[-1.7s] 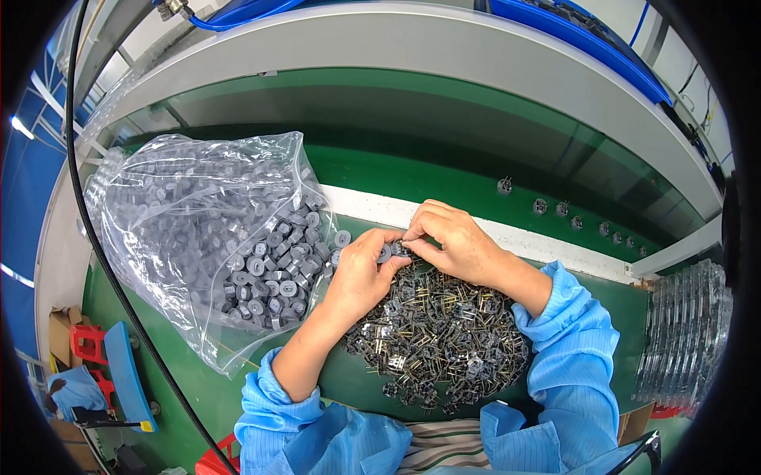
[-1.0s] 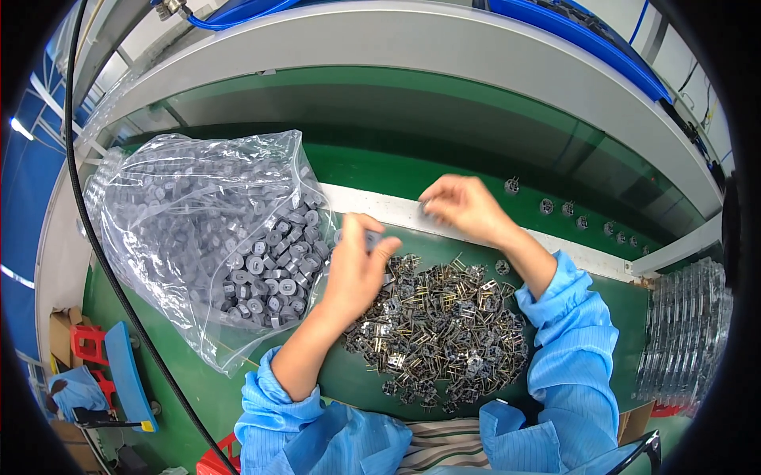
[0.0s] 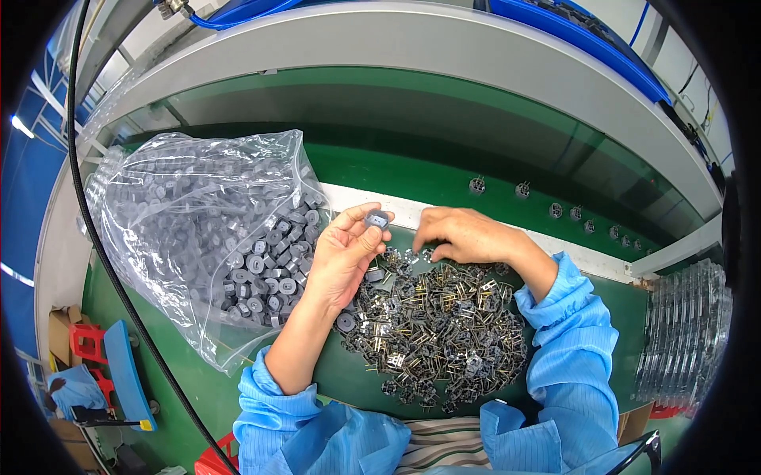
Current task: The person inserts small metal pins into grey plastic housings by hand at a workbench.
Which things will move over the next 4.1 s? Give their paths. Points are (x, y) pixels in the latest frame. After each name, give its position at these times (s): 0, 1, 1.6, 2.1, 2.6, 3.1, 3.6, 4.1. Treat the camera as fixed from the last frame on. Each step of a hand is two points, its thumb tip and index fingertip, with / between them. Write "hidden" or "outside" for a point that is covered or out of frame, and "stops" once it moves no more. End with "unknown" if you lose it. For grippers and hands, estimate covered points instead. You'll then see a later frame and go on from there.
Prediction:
grey plastic housing: (377, 221) (398, 249) (464, 182) (475, 185) (490, 189) (508, 195) stops
pile of metal pin inserts: (438, 330) (438, 330) (438, 330) (438, 330) (438, 330) (435, 325) (433, 328) (438, 315)
metal pin insert: (426, 253) (401, 246) hidden hidden hidden hidden hidden hidden
left hand: (378, 228)/(378, 205) (397, 251)/(397, 231) (362, 405)/(361, 400) (370, 418)/(370, 411) (368, 415)/(372, 409) (392, 427)/(404, 390) (408, 416)/(428, 392) (433, 380)/(425, 333)
right hand: (429, 259)/(429, 245) (403, 241)/(405, 234) (468, 172)/(466, 163) (472, 168)/(467, 158) (461, 165)/(456, 155) (468, 426)/(435, 422) (504, 417)/(463, 412) (449, 399)/(424, 385)

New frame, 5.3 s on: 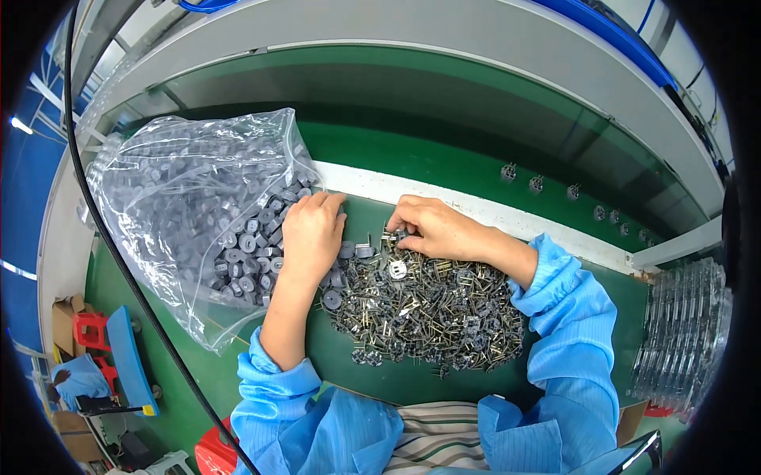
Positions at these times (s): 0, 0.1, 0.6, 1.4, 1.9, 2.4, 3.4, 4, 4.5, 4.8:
grey plastic housing: hidden hidden (348, 207) (388, 234) (391, 230) (393, 227) (497, 154) stops
grey plastic housing: hidden hidden (342, 229) (371, 239) (371, 233) (369, 230) (366, 212) (376, 224) (386, 228) (387, 233)
metal pin insert: (394, 236) (396, 234) (421, 225) (401, 235) (402, 230) (406, 227) hidden hidden hidden hidden
metal pin insert: hidden hidden hidden hidden hidden hidden (412, 222) (419, 222) (399, 228) (398, 234)
left hand: (338, 218)/(342, 201) (340, 203)/(343, 183) (354, 205)/(367, 186) (401, 248)/(402, 223) (398, 243)/(388, 218) (393, 236)/(387, 221) (363, 208)/(381, 194) (392, 241)/(386, 205) (401, 247)/(396, 212) (406, 246)/(397, 221)
right hand: (402, 244)/(393, 229) (410, 235)/(401, 224) (426, 226)/(423, 219) (409, 236)/(416, 225) (407, 236)/(404, 220) (411, 227)/(406, 217) (422, 219)/(420, 214) (421, 221)/(418, 214) (410, 224)/(412, 218) (406, 230)/(409, 223)

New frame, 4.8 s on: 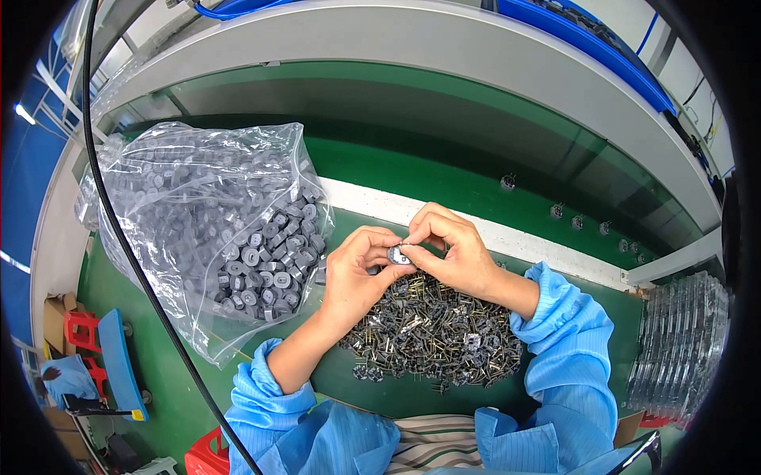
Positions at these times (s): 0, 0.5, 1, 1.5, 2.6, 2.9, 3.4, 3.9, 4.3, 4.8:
grey plastic housing: (400, 254) (398, 247) (480, 167) (549, 198) stops
grey plastic housing: hidden hidden (369, 267) (374, 260) (393, 248) (373, 237) (395, 250) (403, 257) (408, 258) hidden
left hand: (408, 265)/(400, 240) (403, 262)/(397, 235) (342, 243)/(347, 218) (373, 268)/(370, 254) (398, 254)/(403, 242) (381, 242)/(382, 235) (399, 266)/(406, 231) (396, 264)/(406, 246) (394, 261)/(389, 244) (368, 238)/(361, 218)
right hand: (409, 249)/(413, 243) (405, 256)/(411, 240) (486, 166)/(487, 162) (412, 239)/(401, 228) (411, 258)/(410, 255) (420, 260)/(419, 255) (411, 246)/(411, 242) (414, 257)/(422, 249) (411, 256)/(415, 247) (474, 185)/(470, 177)

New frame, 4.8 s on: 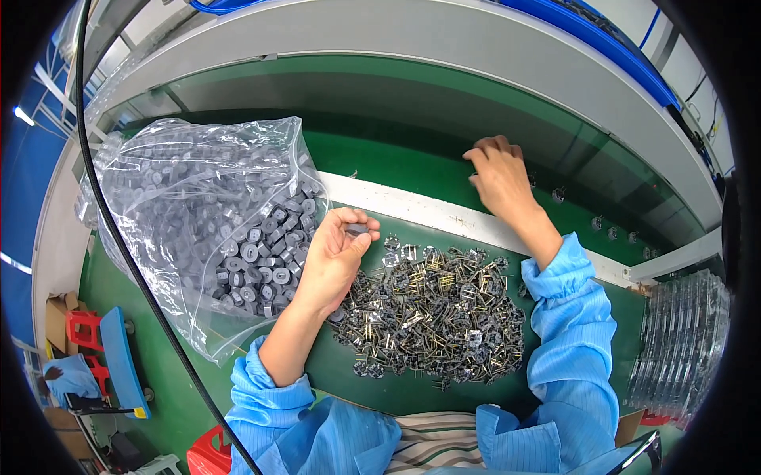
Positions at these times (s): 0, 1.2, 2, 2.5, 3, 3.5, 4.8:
grey plastic housing: (356, 229) (390, 228) (407, 246) (410, 245) (477, 184) (532, 201) (532, 201)
metal pin insert: hidden (424, 252) (407, 244) (408, 242) hidden hidden hidden
left hand: (372, 232)/(364, 212) (374, 220)/(397, 210) (406, 252)/(418, 234) (405, 257)/(409, 220) (348, 240)/(356, 220) (348, 254)/(355, 246) (376, 222)/(375, 205)
right hand: (480, 179)/(476, 171) (430, 247)/(427, 244) (421, 243)/(428, 239) (413, 245)/(421, 236) (474, 174)/(475, 167) (415, 241)/(407, 232) (420, 222)/(423, 221)

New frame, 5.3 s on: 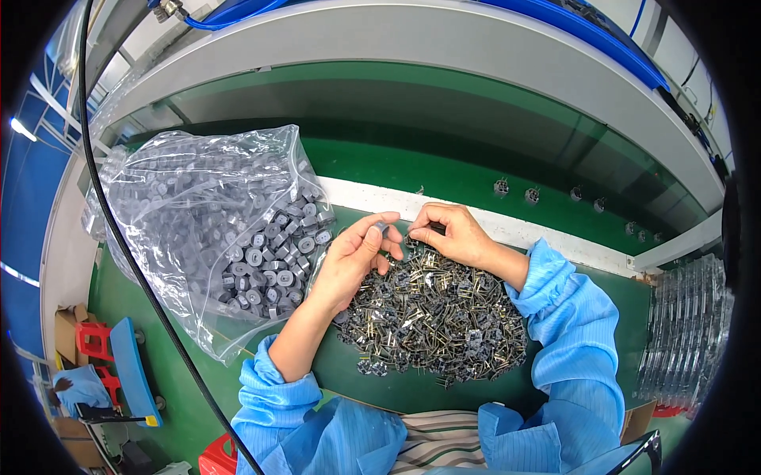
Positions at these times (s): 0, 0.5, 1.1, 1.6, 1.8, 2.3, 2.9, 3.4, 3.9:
grey plastic housing: (379, 229) (404, 247) (404, 248) (407, 253) (438, 211) (494, 186) stops
grey plastic housing: hidden hidden hidden hidden hidden (358, 200) (419, 210) (441, 232) (447, 241)
left hand: (382, 228)/(396, 219) (392, 238)/(416, 233) (398, 252)/(404, 231) (394, 255)/(405, 237) (373, 242)/(376, 216) (359, 207)/(357, 196) (400, 200)/(411, 195) (428, 240)/(427, 211) (426, 243)/(424, 217)
right hand: (415, 233)/(417, 230) (411, 244)/(419, 236) (413, 244)/(427, 240) (411, 251)/(416, 241) (440, 213)/(442, 205) (452, 233)/(451, 224) (444, 240)/(449, 234) (438, 229)/(445, 223) (441, 233)/(452, 224)

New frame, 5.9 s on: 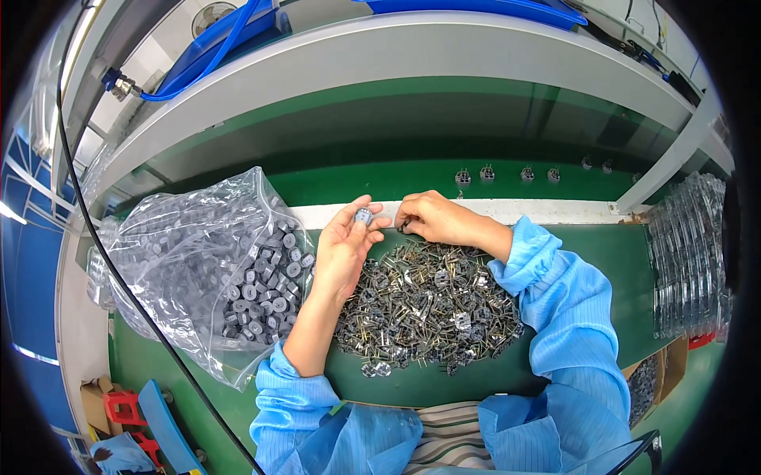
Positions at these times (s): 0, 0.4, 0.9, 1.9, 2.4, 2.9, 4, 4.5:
grey plastic housing: (363, 216) (372, 227) (372, 233) (467, 161) (484, 165) stops
grey plastic housing: hidden hidden hidden hidden hidden (367, 227) (370, 212) (386, 232)
metal pin insert: (403, 226) (388, 222) (388, 224) hidden hidden hidden hidden hidden
metal pin insert: hidden hidden hidden hidden hidden hidden (408, 229) (389, 230)
left hand: (358, 212)/(364, 197) (383, 225)/(384, 201) (394, 237)/(378, 213) (303, 239)/(269, 242) (329, 240)/(304, 225) (374, 242)/(362, 228) (373, 224)/(372, 204) (378, 226)/(390, 218)
right hand: (406, 230)/(398, 228) (392, 220)/(392, 215) (390, 216)/(396, 212) (469, 156)/(468, 152) (414, 240)/(417, 235) (419, 239)/(422, 228) (412, 237)/(408, 226) (390, 224)/(391, 218)

